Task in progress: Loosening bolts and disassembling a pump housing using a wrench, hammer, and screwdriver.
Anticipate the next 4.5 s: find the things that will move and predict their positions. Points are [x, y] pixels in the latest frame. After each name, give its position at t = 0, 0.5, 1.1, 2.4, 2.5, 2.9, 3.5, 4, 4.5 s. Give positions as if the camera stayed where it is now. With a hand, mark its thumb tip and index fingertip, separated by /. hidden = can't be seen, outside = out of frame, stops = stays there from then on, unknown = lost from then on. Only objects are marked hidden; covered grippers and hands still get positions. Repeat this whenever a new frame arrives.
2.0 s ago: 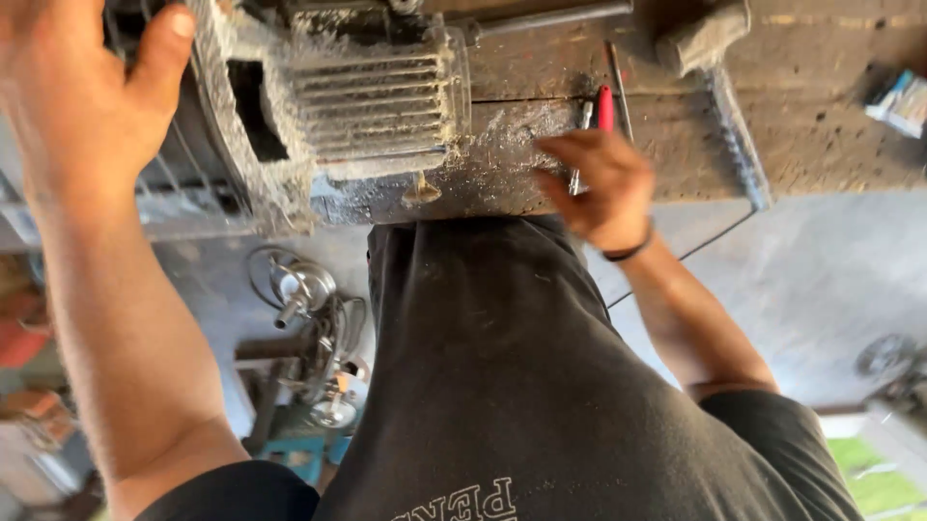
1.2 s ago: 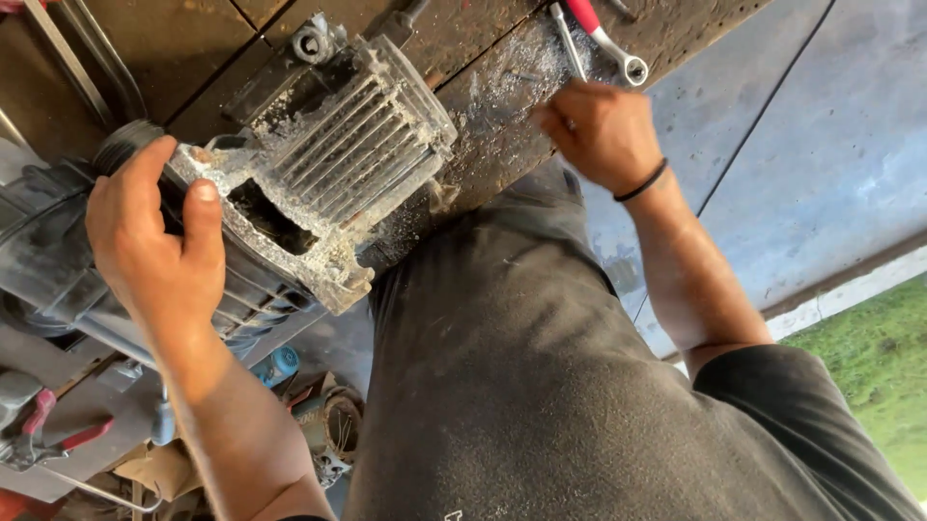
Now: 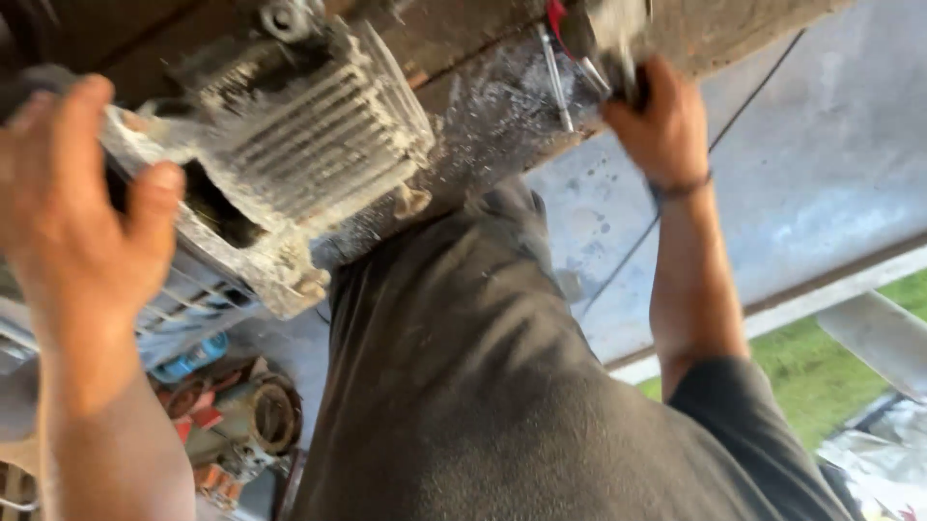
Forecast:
small sledgehammer with metal handle: [620, 51] [493, 185] [520, 168] [498, 179] [550, 168] [561, 169] [495, 187] [469, 201] [505, 191]
corroded pump with finned motor: [232, 181] [218, 185] [198, 178] [188, 177] [192, 173] [181, 190] [182, 183] [167, 194] [162, 194]
left hand: [155, 167]/[98, 81] [196, 193]/[136, 83] [194, 182]/[136, 85] [182, 164]/[133, 90] [189, 165]/[135, 91] [183, 172]/[131, 98] [182, 169]/[128, 99] [164, 174]/[110, 104] [165, 175]/[109, 106]
right hand: [610, 100]/[640, 83] [476, 189]/[500, 178] [503, 175]/[525, 175] [494, 194]/[510, 185] [528, 184]/[548, 183] [536, 180]/[557, 178] [493, 194]/[500, 197] [475, 216]/[498, 212] [504, 197]/[526, 197]

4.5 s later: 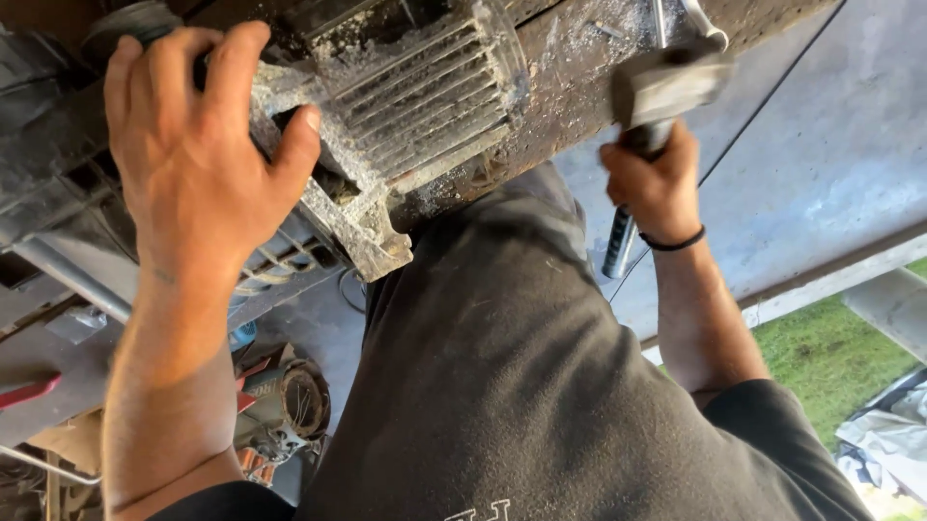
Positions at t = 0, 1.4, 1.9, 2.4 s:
small sledgehammer with metal handle: [652, 127] [494, 239] [486, 224] [479, 227]
right hand: [604, 152]/[628, 151] [497, 258]/[501, 212] [484, 250]/[492, 206] [483, 257]/[484, 199]

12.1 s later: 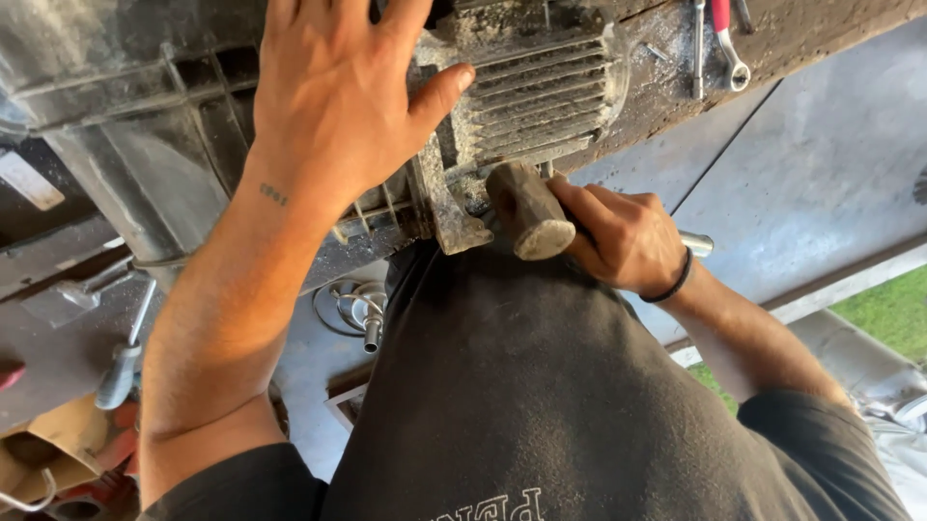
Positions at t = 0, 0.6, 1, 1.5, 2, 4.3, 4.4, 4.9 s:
small sledgehammer with metal handle: [558, 217] [669, 187] [673, 183] [633, 183] [663, 187] outside stops
steel socket extension bar: [698, 46] [698, 46] [698, 46] [698, 46] [698, 46] [821, 82] [780, 72] [632, 149]
corroded pump with finned motor: hidden [418, 108] [424, 106] [424, 103] [433, 94] [490, 150] stops
right hand: [560, 228]/[553, 185] [692, 191]/[642, 208] [697, 189]/[645, 206] [658, 186]/[627, 214] [685, 188]/[646, 211] [784, 105]/[759, 85] [821, 86]/[750, 90] [654, 158]/[643, 136]

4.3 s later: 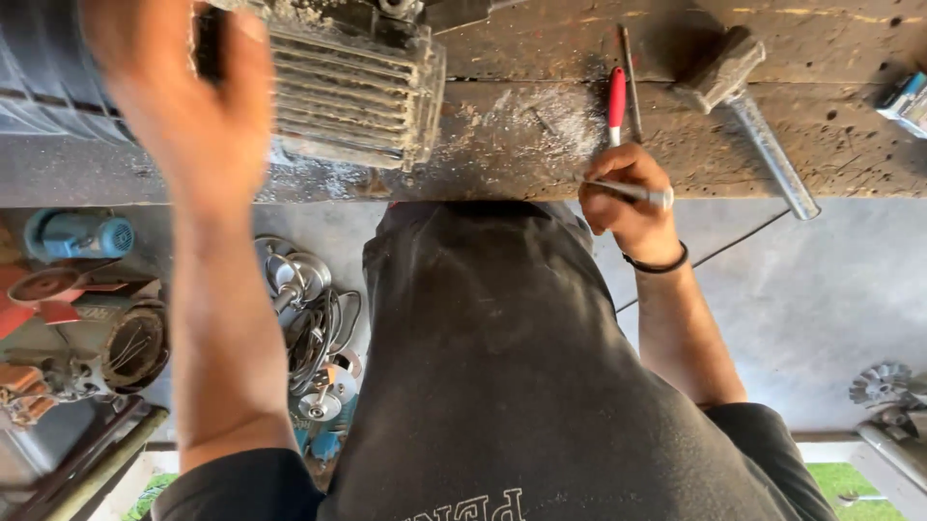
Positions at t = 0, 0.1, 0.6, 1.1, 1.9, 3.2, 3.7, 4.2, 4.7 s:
small sledgehammer with metal handle: [743, 107] [743, 107] [743, 107] [743, 107] [743, 107] [634, 236] [559, 234] [540, 222] [529, 221]
steel socket extension bar: [629, 190] [586, 161] [453, 182] [444, 173] [461, 167] stops
left hand: [281, 33]/[275, 5] [370, 130]/[377, 116] [444, 182]/[464, 182] [440, 175]/[461, 181] [492, 195]/[490, 147] [497, 189]/[485, 181] [490, 187]/[485, 180] [489, 180]/[483, 174] [486, 180]/[485, 170]
right hand: [597, 198]/[593, 175] [614, 188]/[578, 173] [481, 200]/[482, 177] [484, 174]/[474, 183] [536, 121]/[507, 80] [610, 242]/[632, 234] [546, 243]/[566, 233] [546, 238]/[564, 227] [533, 238]/[549, 224]

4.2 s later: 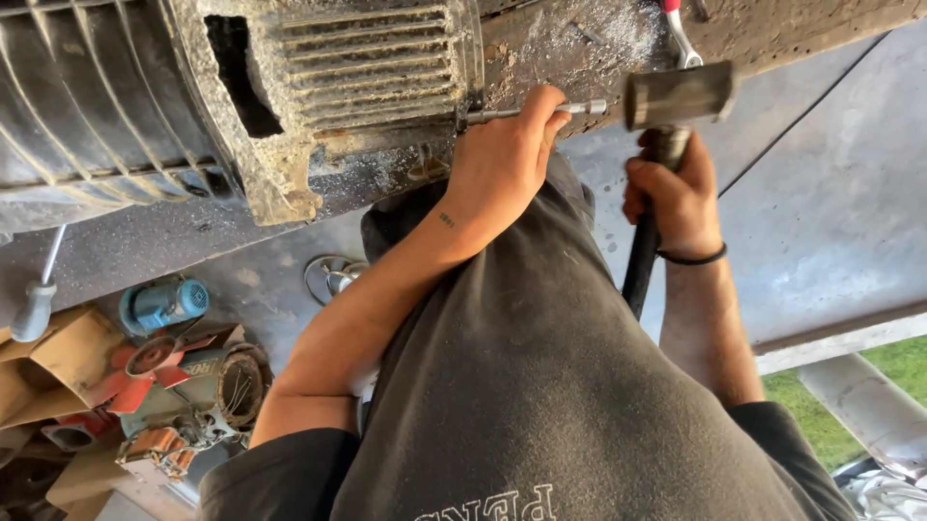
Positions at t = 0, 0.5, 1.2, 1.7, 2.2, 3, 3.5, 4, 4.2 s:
small sledgehammer with metal handle: [666, 142] [661, 142] outside outside outside outside outside outside hidden
red-handled ratchet wrench: [678, 26] [678, 26] [678, 26] [678, 26] [684, 19] [791, 86] [642, 150] [614, 159] [609, 158]
left hand: [564, 122]/[552, 119] [558, 125]/[553, 115] [563, 184]/[566, 167] [554, 171]/[556, 155] [541, 180]/[545, 167] [564, 194]/[564, 176] [585, 120]/[581, 89] [575, 119]/[553, 108] [578, 114]/[558, 105]
right hand: [636, 169]/[653, 151] [622, 174]/[634, 153] outside [702, 67]/[667, 45] [713, 87]/[667, 46] [926, 68]/[864, 53] [657, 91]/[585, 78] [640, 113]/[591, 67] [632, 115]/[583, 72]

